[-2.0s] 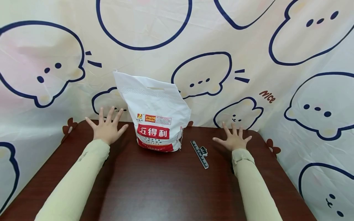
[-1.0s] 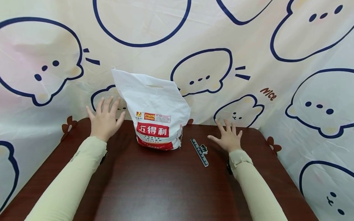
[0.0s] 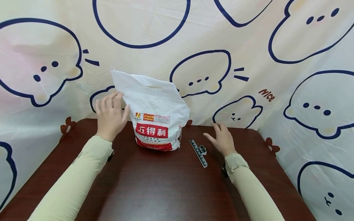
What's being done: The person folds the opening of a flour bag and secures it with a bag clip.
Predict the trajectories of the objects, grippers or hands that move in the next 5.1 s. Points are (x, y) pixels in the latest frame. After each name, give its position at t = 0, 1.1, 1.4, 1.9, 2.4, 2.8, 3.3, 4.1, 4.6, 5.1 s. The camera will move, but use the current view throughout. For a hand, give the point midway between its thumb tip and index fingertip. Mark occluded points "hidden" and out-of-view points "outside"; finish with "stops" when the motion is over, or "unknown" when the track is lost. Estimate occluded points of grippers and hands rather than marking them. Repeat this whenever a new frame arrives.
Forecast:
left hand: (121, 100) (131, 95) (135, 92) (140, 90) (143, 86) (146, 84) (151, 83) (157, 84) (158, 86) (155, 83)
right hand: (204, 129) (199, 126) (197, 124) (193, 122) (190, 121) (187, 120) (185, 120) (181, 119) stops

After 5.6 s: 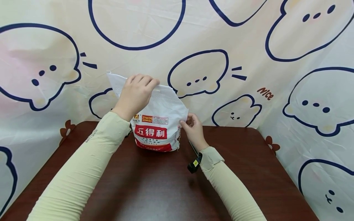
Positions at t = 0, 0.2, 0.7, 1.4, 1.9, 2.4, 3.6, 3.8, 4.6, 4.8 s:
left hand: (151, 84) (150, 84) (149, 82) (147, 82) (146, 83) (145, 84) (145, 85) (146, 85) (141, 86) (142, 86)

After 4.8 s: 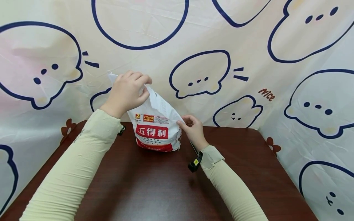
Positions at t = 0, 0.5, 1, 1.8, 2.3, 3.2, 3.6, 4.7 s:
left hand: (144, 86) (146, 86) (153, 88) (150, 94) (148, 96) (144, 100) stops

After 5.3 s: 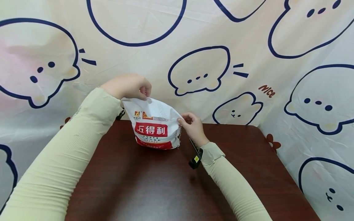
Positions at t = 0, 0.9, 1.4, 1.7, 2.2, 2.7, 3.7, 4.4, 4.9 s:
right hand: (175, 118) (175, 118) (177, 118) (178, 118) (181, 119) (187, 120) (193, 128) (195, 135) (196, 140)

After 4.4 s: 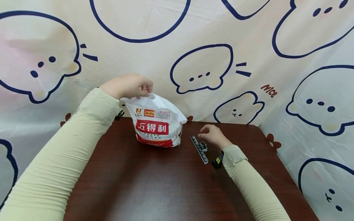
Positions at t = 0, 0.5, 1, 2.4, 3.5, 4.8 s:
right hand: (196, 134) (197, 139) (197, 141) (199, 145) (199, 143) (196, 144)

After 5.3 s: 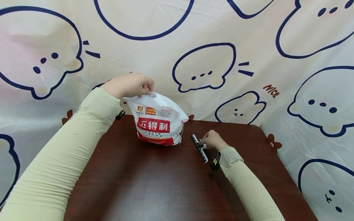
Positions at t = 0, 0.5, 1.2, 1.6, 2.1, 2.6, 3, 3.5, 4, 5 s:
black and white bag clip: (200, 148) (201, 147) (202, 145) (203, 145) (204, 143) (204, 139) (205, 133) (207, 129) (208, 126) (206, 121)
right hand: (197, 144) (198, 141) (199, 140) (199, 139) (199, 137) (200, 134) (202, 128) (204, 124) (205, 122) (205, 116)

